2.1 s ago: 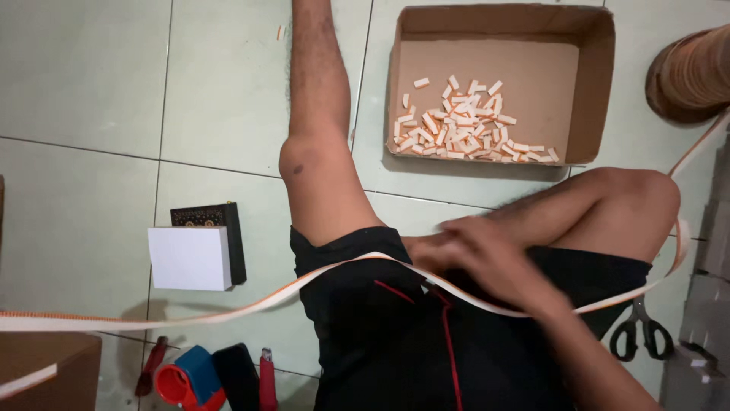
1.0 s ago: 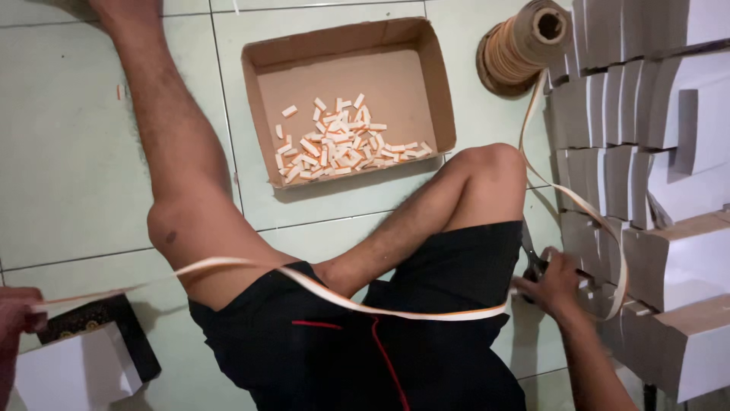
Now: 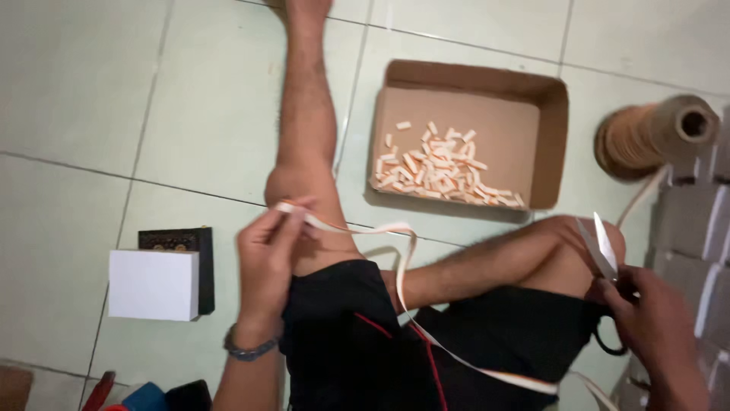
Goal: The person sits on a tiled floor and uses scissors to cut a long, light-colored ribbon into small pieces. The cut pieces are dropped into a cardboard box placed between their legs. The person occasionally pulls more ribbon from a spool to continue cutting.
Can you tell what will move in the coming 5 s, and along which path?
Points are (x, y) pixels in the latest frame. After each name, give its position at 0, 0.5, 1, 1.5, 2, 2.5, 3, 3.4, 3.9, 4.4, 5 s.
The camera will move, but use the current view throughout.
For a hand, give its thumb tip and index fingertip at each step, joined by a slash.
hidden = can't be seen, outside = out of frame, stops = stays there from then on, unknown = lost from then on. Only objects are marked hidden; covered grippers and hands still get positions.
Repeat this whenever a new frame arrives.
black-handled scissors: (609, 280) (447, 216) (531, 183) (544, 160) (552, 158) stops
long white and orange ribbon: (401, 299) (420, 286) (435, 291) (440, 255) (448, 244) (454, 238) (460, 231) (462, 226) (463, 225) stops
left hand: (300, 209)/(314, 198) (340, 231)/(337, 205) (358, 241)/(359, 237) (429, 184)/(427, 180) (429, 150)/(434, 143) (430, 163)/(429, 159) (456, 143)/(465, 121) (458, 148)/(462, 144) (461, 147)/(465, 143) (465, 145)/(469, 135) (465, 143)/(471, 135)
right hand: (600, 284)/(615, 278) (448, 224)/(447, 217) (523, 183)/(527, 177) (523, 165)/(527, 145) (494, 145)/(483, 147) (482, 149)/(478, 141) (471, 152)/(466, 144) (468, 155)/(463, 148) (472, 154)/(466, 146) (468, 153)/(467, 147) (466, 150)/(471, 142)

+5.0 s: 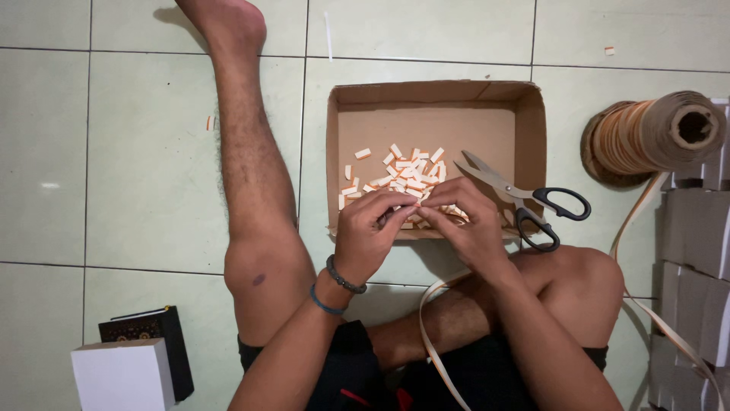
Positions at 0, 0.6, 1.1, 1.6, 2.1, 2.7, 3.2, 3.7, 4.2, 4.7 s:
black-handled scissors: (522, 196) (522, 196) (522, 196) (522, 196) (522, 196) (522, 196) (522, 196) (516, 196) (470, 267) (413, 247)
long white and orange ribbon: (424, 299) (420, 300) (419, 300) (419, 300) (420, 300) (419, 300) (419, 300) (418, 305) (418, 309) (464, 275)
left hand: (414, 206)/(419, 197) (416, 207)/(419, 197) (417, 206)/(419, 197) (415, 205)/(419, 196) (413, 206)/(414, 198) (414, 206)/(419, 201) (415, 213)/(423, 209) (397, 209)/(401, 203) (387, 198)/(391, 196) (393, 201)/(395, 193)
right hand: (418, 211)/(422, 201) (422, 212)/(421, 203) (422, 210)/(413, 200) (419, 214)/(417, 204) (423, 210)/(419, 204) (422, 214)/(420, 202) (423, 211)/(418, 209) (534, 238)/(539, 198) (483, 330)/(461, 264) (397, 270)/(398, 254)

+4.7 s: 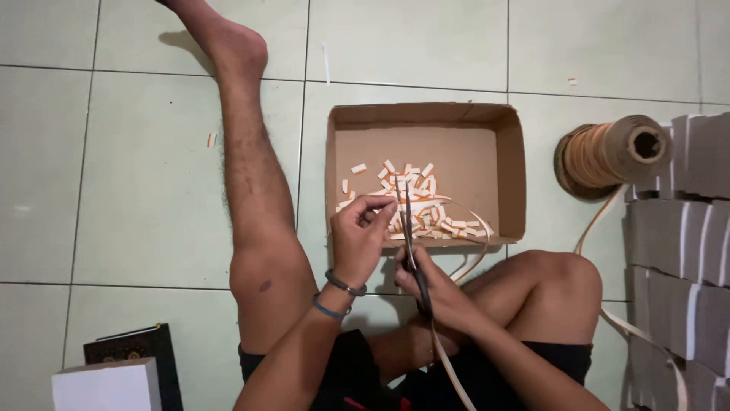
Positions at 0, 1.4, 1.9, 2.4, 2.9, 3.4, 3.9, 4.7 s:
black-handled scissors: (411, 251) (420, 235) (422, 233) (462, 180) (457, 186) (461, 190) (462, 195) (460, 197)
long white and orange ribbon: (461, 274) (462, 268) (463, 267) (437, 299) (421, 297) stops
left hand: (393, 206)/(395, 199) (405, 211)/(407, 205) (408, 213)/(410, 207) (390, 209)/(392, 184) (398, 211)/(393, 203) (402, 213)/(396, 197) (405, 217)/(401, 202) (408, 223)/(408, 213)
right hand: (396, 274)/(395, 260) (402, 262)/(395, 249) (406, 259)/(400, 247) (457, 207)/(464, 179) (452, 211)/(456, 191) (448, 218)/(455, 196) (450, 222)/(455, 199) (449, 226)/(454, 201)

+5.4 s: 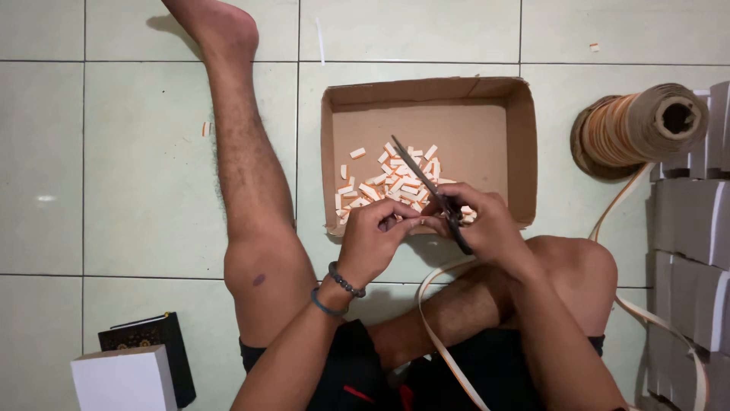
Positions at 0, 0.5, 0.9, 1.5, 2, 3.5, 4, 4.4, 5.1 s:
black-handled scissors: (435, 195) (451, 188) (444, 195) (444, 191) (425, 267) (408, 234) (410, 232) (442, 174) (452, 181)
long white and orange ribbon: (422, 290) (416, 291) (416, 291) (418, 291) (453, 252) (458, 251) (459, 256) (431, 292) (426, 294)
left hand: (415, 224)/(417, 214) (417, 215)/(418, 208) (419, 221)/(424, 210) (414, 217)/(418, 212) (374, 193)/(377, 187) (388, 205)/(390, 196) (390, 208)/(393, 198) (389, 209)/(394, 187) (387, 203)/(385, 189)
right hand: (421, 224)/(427, 197) (431, 219)/(438, 192) (427, 222)/(434, 198) (430, 218)/(441, 187) (419, 304)/(425, 284) (399, 259)/(398, 245) (398, 258)/(399, 248) (438, 206)/(448, 178) (437, 209)/(453, 184)

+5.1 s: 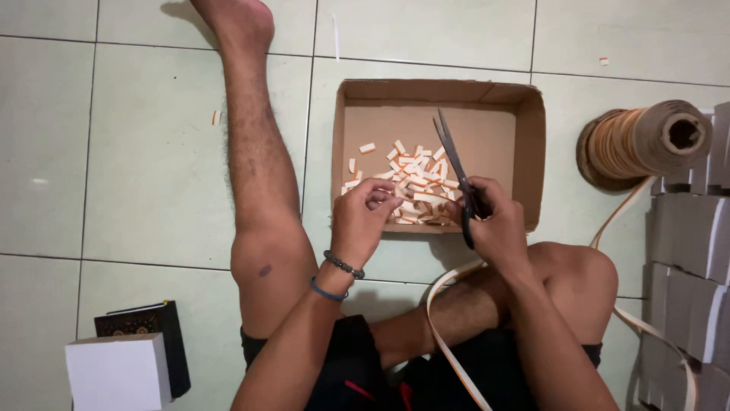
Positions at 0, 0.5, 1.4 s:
left hand: (397, 201)/(395, 187) (404, 201)/(405, 197) (407, 204)/(413, 197)

